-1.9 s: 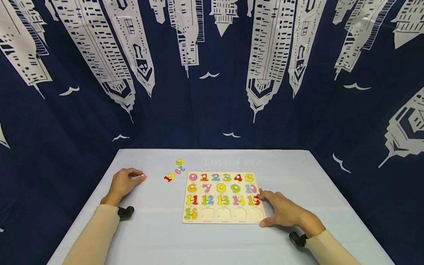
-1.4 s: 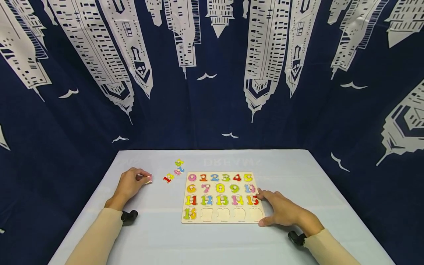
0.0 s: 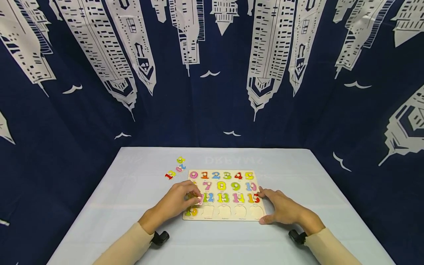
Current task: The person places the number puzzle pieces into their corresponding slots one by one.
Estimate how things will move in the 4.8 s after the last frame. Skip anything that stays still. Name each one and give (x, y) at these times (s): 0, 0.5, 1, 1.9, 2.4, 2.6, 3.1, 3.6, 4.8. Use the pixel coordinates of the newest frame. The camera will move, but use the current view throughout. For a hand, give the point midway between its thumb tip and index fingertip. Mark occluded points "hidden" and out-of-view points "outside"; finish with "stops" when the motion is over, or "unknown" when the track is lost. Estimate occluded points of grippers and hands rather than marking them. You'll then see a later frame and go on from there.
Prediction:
yellow and pink number 17 puzzle piece: (199, 199) (207, 211) stops
red and yellow number 18 puzzle piece: (171, 174) (171, 174) (171, 174) (171, 174) (171, 174) (171, 175) (171, 175) (179, 175) (220, 205)
left hand: (205, 199) (213, 210) (215, 211) (182, 176) (175, 175) (175, 176) (175, 176) (183, 177) (225, 205)

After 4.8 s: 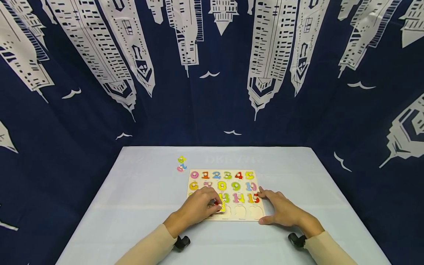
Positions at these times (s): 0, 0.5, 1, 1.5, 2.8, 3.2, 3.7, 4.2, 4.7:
yellow and green number 19 puzzle piece: (182, 160) (182, 160) (182, 160) (182, 160) (179, 162) (176, 164) (174, 166) (179, 169) (194, 176)
left hand: (225, 206) (231, 210) (229, 210) (206, 180) (182, 161) (180, 165) (178, 165) (184, 168) (201, 177)

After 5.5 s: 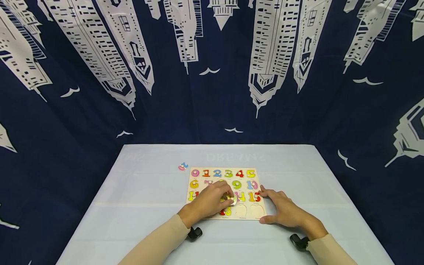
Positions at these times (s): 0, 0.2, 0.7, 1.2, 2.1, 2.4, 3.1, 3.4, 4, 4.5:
yellow and green number 19 puzzle piece: (231, 199) (236, 207) (242, 210) stops
blue and pink number 20 puzzle piece: (183, 166) (183, 166) (183, 166) (183, 166) (183, 166) (183, 166) (180, 170) (179, 171) (180, 171) (199, 178)
left hand: (238, 200) (243, 207) (247, 211) (246, 211) (194, 167) (188, 166) (185, 170) (184, 172) (186, 171) (205, 178)

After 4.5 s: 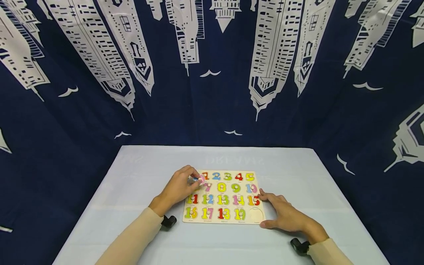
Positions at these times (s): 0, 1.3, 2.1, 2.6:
blue and pink number 20 puzzle piece: (199, 180) (257, 215) stops
left hand: (205, 181) (262, 214) (262, 214) (252, 207)

